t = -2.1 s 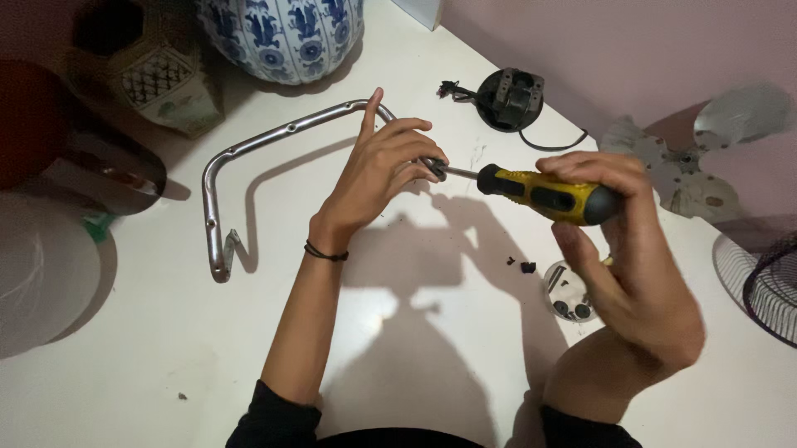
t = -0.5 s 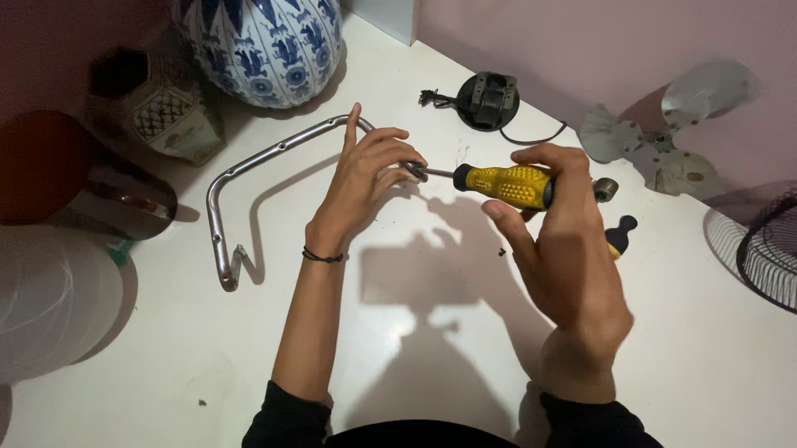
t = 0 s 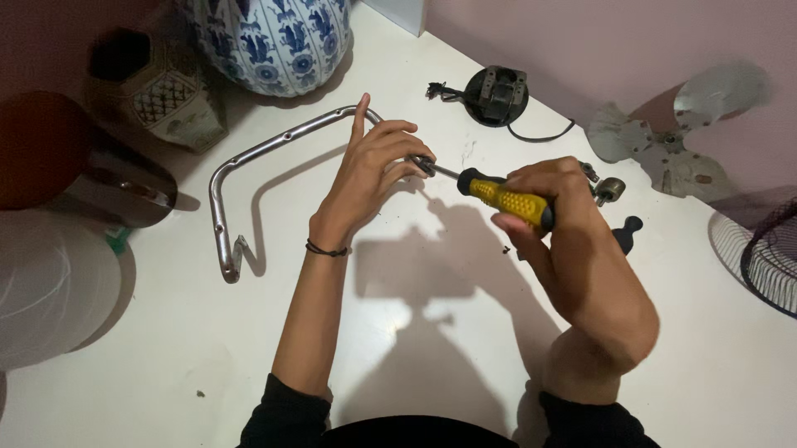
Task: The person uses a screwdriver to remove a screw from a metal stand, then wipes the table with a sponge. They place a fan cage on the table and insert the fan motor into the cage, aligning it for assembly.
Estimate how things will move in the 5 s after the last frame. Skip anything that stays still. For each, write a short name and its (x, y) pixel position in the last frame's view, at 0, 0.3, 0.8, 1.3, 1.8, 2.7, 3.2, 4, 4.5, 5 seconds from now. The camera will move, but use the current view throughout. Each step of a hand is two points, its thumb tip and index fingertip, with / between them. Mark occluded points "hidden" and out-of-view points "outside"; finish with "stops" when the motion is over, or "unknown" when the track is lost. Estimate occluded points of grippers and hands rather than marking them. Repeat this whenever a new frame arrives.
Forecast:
yellow and black screwdriver: (493, 193) (502, 197) (503, 187) (479, 213) (500, 187) (495, 193) (490, 200) (496, 192) (491, 202) (503, 192)
right hand: (500, 223)/(520, 188) (504, 233)/(518, 187) (517, 195)/(561, 181) (487, 261)/(488, 241) (500, 198)/(553, 160) (506, 224)/(551, 178) (499, 238)/(519, 192) (513, 203)/(539, 181) (510, 246)/(506, 204) (524, 199)/(560, 185)

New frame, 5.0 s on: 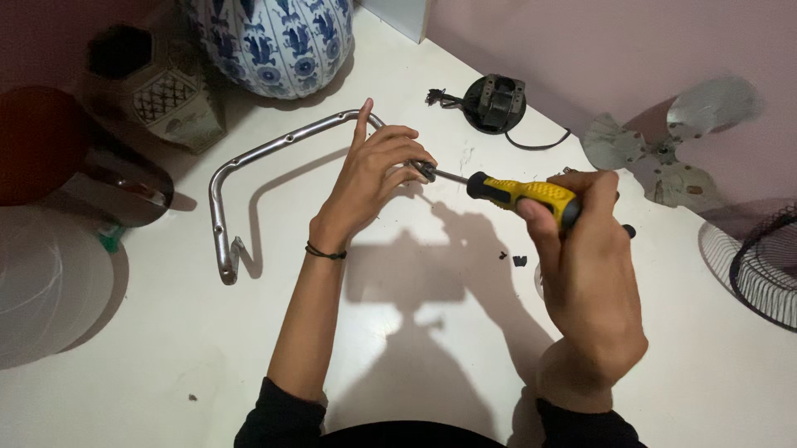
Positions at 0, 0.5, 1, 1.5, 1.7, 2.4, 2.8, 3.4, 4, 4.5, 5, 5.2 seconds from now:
yellow and black screwdriver: (507, 194) (494, 209) (513, 189) (493, 206) (503, 199) (497, 204) (502, 204) (500, 203) (506, 187) (501, 198) (507, 185) (502, 194)
right hand: (528, 202)/(563, 189) (517, 259)/(520, 218) (544, 196)/(564, 174) (500, 253)/(513, 213) (506, 236)/(544, 184) (511, 245)/(530, 198) (500, 255)/(541, 180) (512, 243)/(532, 200) (531, 197)/(561, 171) (509, 235)/(533, 183) (524, 196)/(553, 167) (511, 218)/(539, 180)

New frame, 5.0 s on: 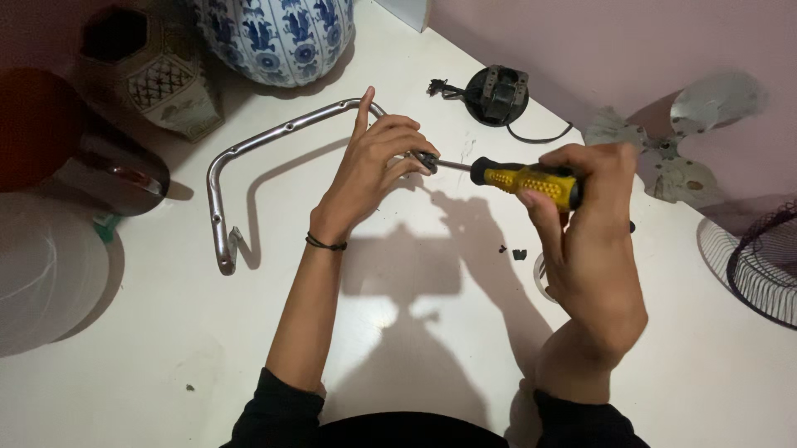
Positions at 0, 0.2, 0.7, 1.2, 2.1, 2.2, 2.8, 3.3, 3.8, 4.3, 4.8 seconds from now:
yellow and black screwdriver: (509, 178) (504, 187) (505, 189) (493, 200) (500, 195) (499, 196) (510, 183) (512, 180) (498, 190) (503, 182) (506, 184)
right hand: (526, 189)/(556, 159) (513, 211)/(542, 173) (500, 225)/(541, 169) (503, 240)/(524, 195) (511, 231)/(540, 187) (511, 239)/(528, 191) (527, 201)/(561, 161) (546, 184)/(579, 164) (510, 230)/(542, 174) (516, 204)/(548, 162) (518, 206)/(565, 153)

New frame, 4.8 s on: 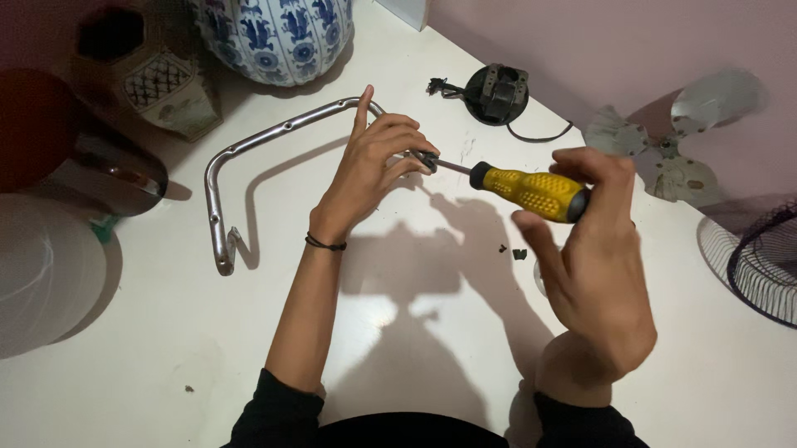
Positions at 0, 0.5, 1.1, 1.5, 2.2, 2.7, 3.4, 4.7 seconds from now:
yellow and black screwdriver: (511, 185) (500, 200) (510, 189) (507, 193) (507, 188) (504, 193) (503, 185) (498, 200)
right hand: (522, 208)/(571, 155) (511, 237)/(537, 189) (523, 208)/(562, 176) (513, 226)/(542, 181) (515, 205)/(543, 170) (502, 242)/(536, 168) (516, 206)/(543, 169) (514, 241)/(520, 192)

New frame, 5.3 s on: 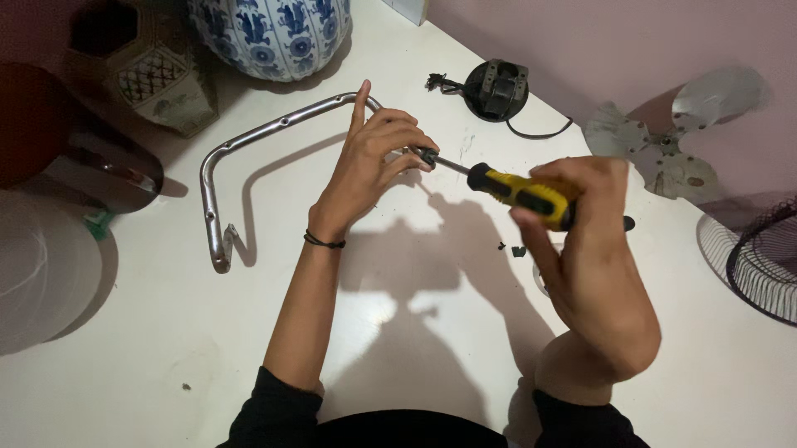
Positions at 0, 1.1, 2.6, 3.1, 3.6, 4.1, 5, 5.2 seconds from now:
yellow and black screwdriver: (506, 188) (502, 193) (540, 194) (534, 206) (536, 208) (532, 204) (586, 219) (582, 223)
bent chrome tube stand: (259, 131) (258, 131) (274, 156) (299, 207) (308, 223) (334, 224) stops
small black rubber foot: (428, 156) (428, 157) (436, 191) (433, 230) (430, 239) (443, 245) (479, 221) (479, 225)
small dark screw: hidden hidden (463, 207) (461, 228) (465, 240) (460, 242) hidden hidden
left hand: (432, 168)/(438, 150) (431, 171)/(437, 152) (434, 210)/(437, 191) (423, 226)/(424, 225) (417, 220)/(412, 233) (436, 233)/(428, 244) (488, 235)/(484, 212) (486, 239)/(483, 219)
right hand: (517, 211)/(547, 166) (510, 229)/(542, 182) (562, 196)/(596, 159) (547, 199)/(579, 162) (552, 194)/(581, 160) (557, 181)/(578, 158) (653, 204)/(645, 198) (643, 207)/(636, 198)

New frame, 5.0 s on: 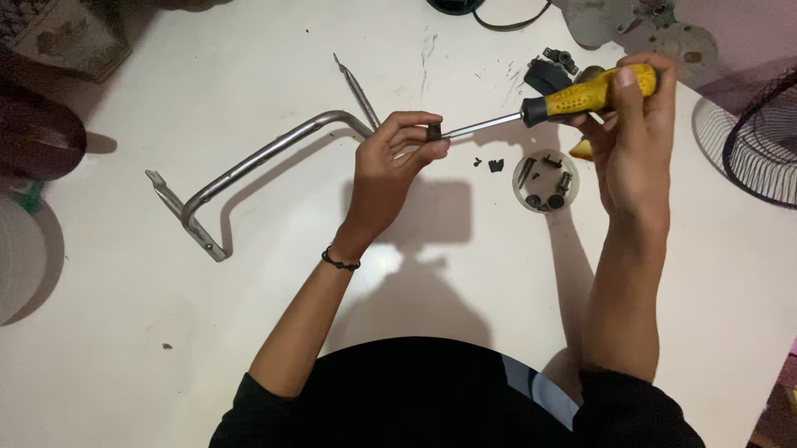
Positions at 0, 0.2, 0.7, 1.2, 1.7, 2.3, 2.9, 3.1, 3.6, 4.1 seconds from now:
yellow and black screwdriver: (552, 107) (547, 113) (516, 174) (467, 209) (460, 210) (452, 209) stops
small black rubber foot: (433, 132) (435, 137) (439, 148) (448, 154) (453, 161) (444, 151) (443, 135) (447, 128) (431, 114) (417, 113)
left hand: (445, 146)/(439, 121) (445, 152)/(439, 129) (447, 160)/(442, 138) (456, 167)/(451, 148) (455, 174)/(455, 155) (450, 163)/(452, 146) (446, 146)/(445, 128) (446, 138)/(449, 121) (433, 127)/(435, 104) (423, 128)/(419, 104)
right hand: (628, 76)/(619, 71) (617, 83)/(609, 74) (535, 195)/(564, 184) (467, 248)/(482, 233) (460, 249)/(476, 226) (461, 187)/(466, 166) (458, 154)/(464, 140) (456, 146)/(464, 136) (442, 131)/(449, 117) (432, 138)/(433, 133)

